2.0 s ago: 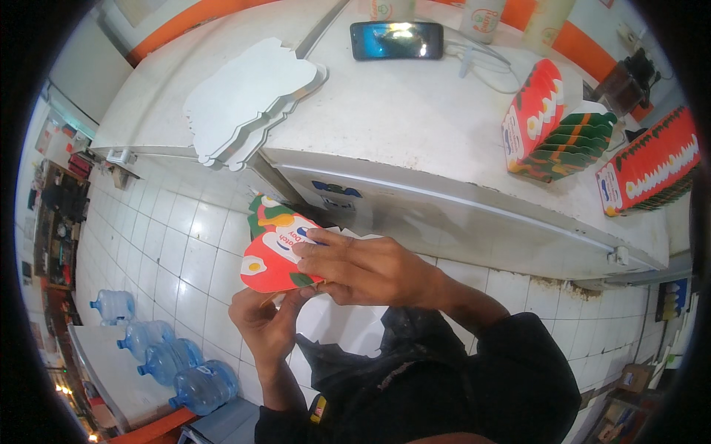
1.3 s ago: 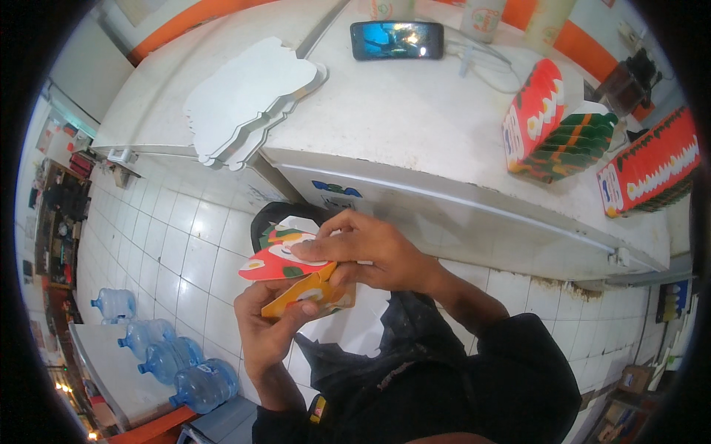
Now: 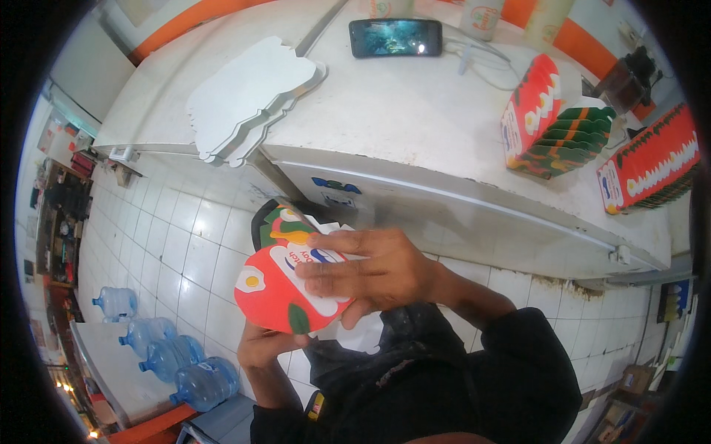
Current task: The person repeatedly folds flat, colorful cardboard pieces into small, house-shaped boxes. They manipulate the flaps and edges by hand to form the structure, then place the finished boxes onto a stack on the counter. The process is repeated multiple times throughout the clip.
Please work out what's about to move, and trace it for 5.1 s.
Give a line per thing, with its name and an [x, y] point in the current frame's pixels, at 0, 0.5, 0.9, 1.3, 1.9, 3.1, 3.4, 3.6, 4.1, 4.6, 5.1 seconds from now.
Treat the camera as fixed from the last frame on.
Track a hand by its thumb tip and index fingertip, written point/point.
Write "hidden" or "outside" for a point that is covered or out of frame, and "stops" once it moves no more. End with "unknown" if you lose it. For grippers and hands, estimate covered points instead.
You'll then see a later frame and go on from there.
colorful cardboard food box: [298, 273] [296, 273] [330, 259] [325, 270] [315, 262] [301, 236] [294, 229] [295, 230] [284, 230] stops
left hand: [306, 347]/[295, 287] [292, 324]/[294, 259] [312, 301]/[308, 252] [308, 305]/[330, 249] [297, 320]/[327, 258] [284, 277]/[294, 239] [305, 268]/[289, 242] [306, 272]/[284, 243] [297, 278]/[278, 244] [312, 267]/[295, 241] [328, 244]/[308, 226]
right hand: [343, 325]/[315, 286] [359, 315]/[326, 277] [365, 271]/[350, 220] [349, 279]/[339, 219] [338, 293]/[321, 262] [359, 266]/[365, 254] [344, 272]/[357, 255] [338, 264]/[354, 253] [341, 272]/[337, 243] [332, 250]/[332, 200] [350, 235]/[356, 194]

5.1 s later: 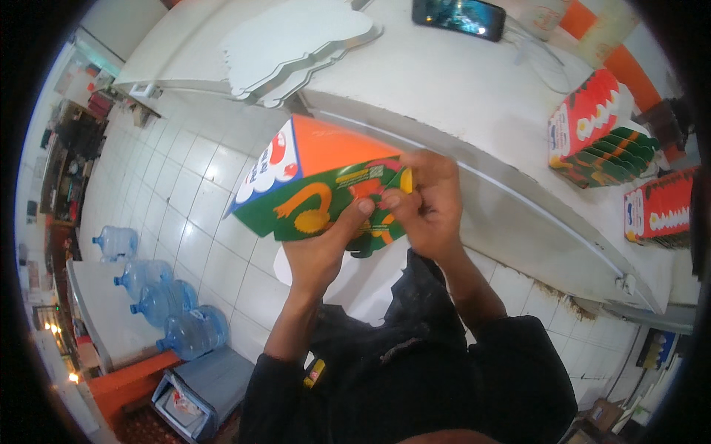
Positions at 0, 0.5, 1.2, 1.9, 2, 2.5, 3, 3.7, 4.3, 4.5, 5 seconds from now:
colorful cardboard food box: [322, 184] [337, 197] [331, 184] [374, 224] [378, 230] [390, 243] [378, 239] [334, 180] [328, 195] [327, 198] [347, 211]
left hand: [365, 203]/[343, 181] [376, 213]/[352, 188] [364, 202]/[342, 175] [375, 241]/[373, 209] [375, 251]/[376, 217] [375, 274]/[393, 235] [284, 192]/[358, 211] [341, 218]/[344, 201] [345, 225]/[344, 211] [346, 234]/[343, 217] [362, 240]/[358, 212]
right hand: [388, 197]/[405, 156] [405, 192]/[411, 152] [395, 200]/[407, 162] [375, 236]/[359, 167] [377, 248]/[366, 169] [397, 240]/[383, 198] [420, 217]/[410, 191] [361, 226]/[360, 177] [363, 224]/[355, 192] [364, 233]/[354, 200] [373, 231]/[355, 180]

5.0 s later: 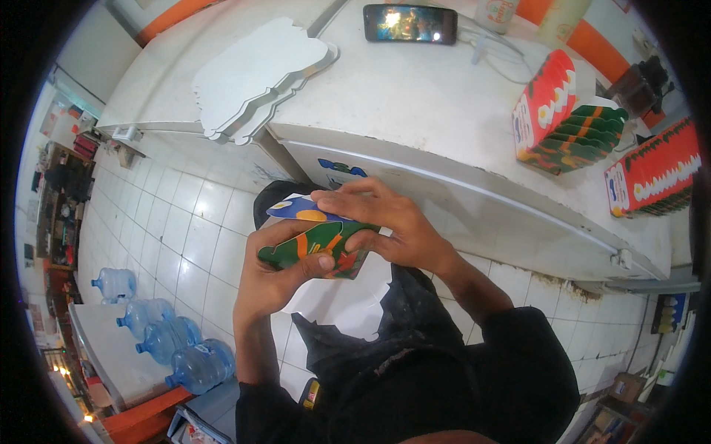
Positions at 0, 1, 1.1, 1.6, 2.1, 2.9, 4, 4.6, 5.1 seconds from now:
colorful cardboard food box: [318, 235] [343, 186] [365, 205] [661, 80] [598, 96] [600, 95] [561, 65] stops
colorful cardboard food box: [340, 297] [340, 297] [340, 297] [340, 297] [340, 297] [340, 297] [340, 297] [335, 260] [337, 252]
short stack of nested colorful boxes: [561, 122] [561, 122] [561, 122] [561, 122] [575, 123] [579, 130] [554, 96] [546, 101] [546, 101]
left hand: [334, 261]/[329, 235] [371, 248]/[287, 162] [377, 247]/[285, 161] [490, 206]/[454, 63] [559, 166]/[530, 71] [558, 177]/[538, 83] [548, 159]/[499, 63] [295, 281]/[275, 266] [283, 278]/[268, 266]
right hand: [346, 251]/[321, 205] [394, 258]/[462, 128] [419, 274]/[433, 201] [665, 116]/[668, 99] [608, 112]/[617, 120] [622, 76]/[615, 79] [663, 182]/[651, 181] [371, 237]/[377, 211] [387, 215]/[388, 203]

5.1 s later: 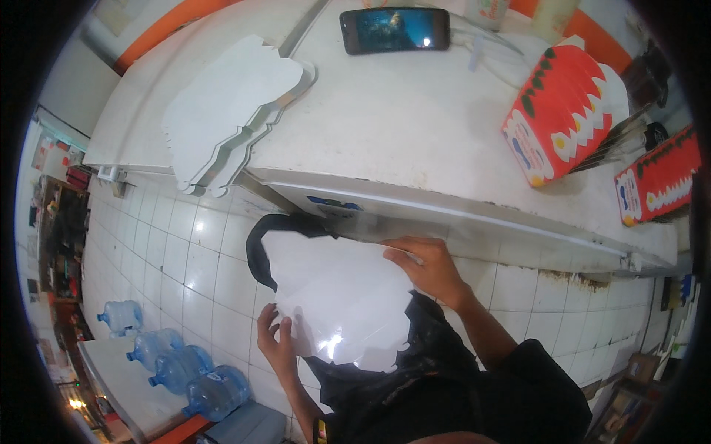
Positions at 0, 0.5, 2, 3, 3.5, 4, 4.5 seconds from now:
colorful cardboard food box: [339, 297] [275, 305] [296, 328] [246, 307] [238, 299] [250, 301] [239, 297]
left hand: [286, 319]/[270, 307] [303, 391]/[258, 296] [235, 366]/[256, 309] [310, 388]/[265, 341] [307, 340]/[279, 295] [294, 329]/[282, 294] [298, 324]/[287, 288]
right hand: [389, 254]/[389, 239] [359, 389]/[314, 342] [336, 366]/[329, 360] [345, 371]/[358, 357] [336, 326]/[363, 317] [345, 314]/[360, 300] [346, 307]/[367, 298]

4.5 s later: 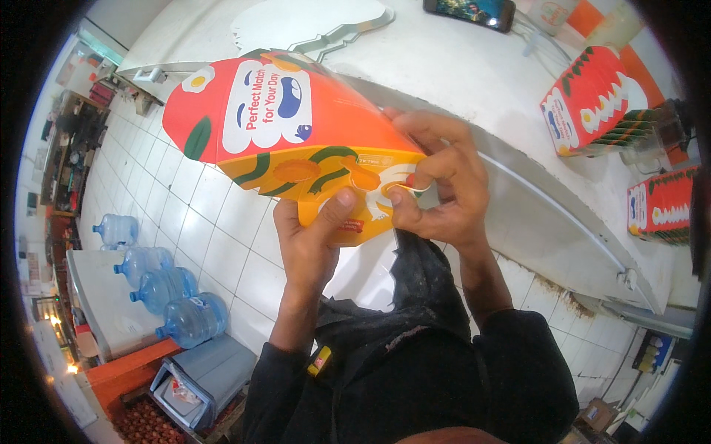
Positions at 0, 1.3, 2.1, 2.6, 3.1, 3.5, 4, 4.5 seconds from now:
colorful cardboard food box: [300, 144] [318, 149] [331, 171] [311, 155] [336, 150] [386, 189] [379, 197] [344, 167]
left hand: [345, 190]/[336, 164] [359, 190]/[347, 158] [348, 205]/[338, 177] [340, 192]/[328, 166] [362, 185]/[334, 145] [385, 228]/[381, 192] [352, 236]/[364, 201] [345, 212]/[342, 186]
right hand: [393, 188]/[418, 178] [395, 178]/[404, 136] [408, 172]/[406, 143] [398, 181]/[402, 150] [438, 201]/[452, 147] [392, 204]/[384, 137] [418, 185]/[415, 151] [373, 225]/[363, 174]

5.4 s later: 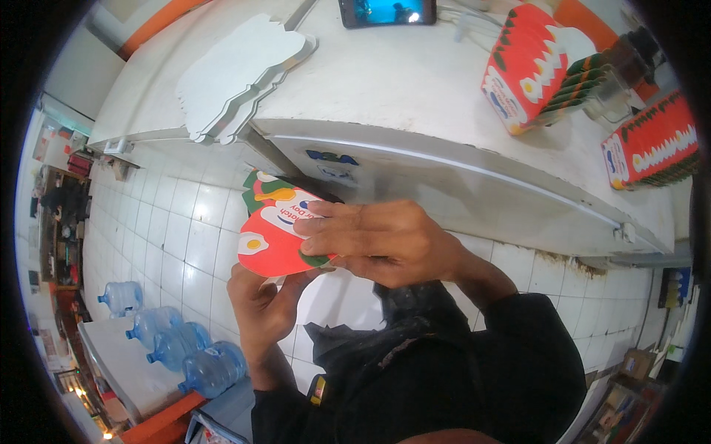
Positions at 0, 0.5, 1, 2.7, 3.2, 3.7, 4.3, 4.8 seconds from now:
colorful cardboard food box: [289, 228] [305, 231] [308, 233] [322, 229] [310, 247] [283, 207] [280, 206] [275, 239]
left hand: [307, 270]/[299, 250] [327, 276]/[313, 236] [301, 281]/[315, 235] [323, 268]/[330, 225] [259, 267]/[301, 221] [311, 239]/[290, 208] [299, 246]/[280, 197] [257, 298]/[269, 235]
right hand: [340, 266]/[315, 250] [329, 249]/[300, 214] [349, 261]/[320, 215] [331, 258]/[309, 202] [333, 257]/[311, 243] [333, 245]/[346, 224] [336, 218]/[359, 208] [332, 257]/[342, 239]

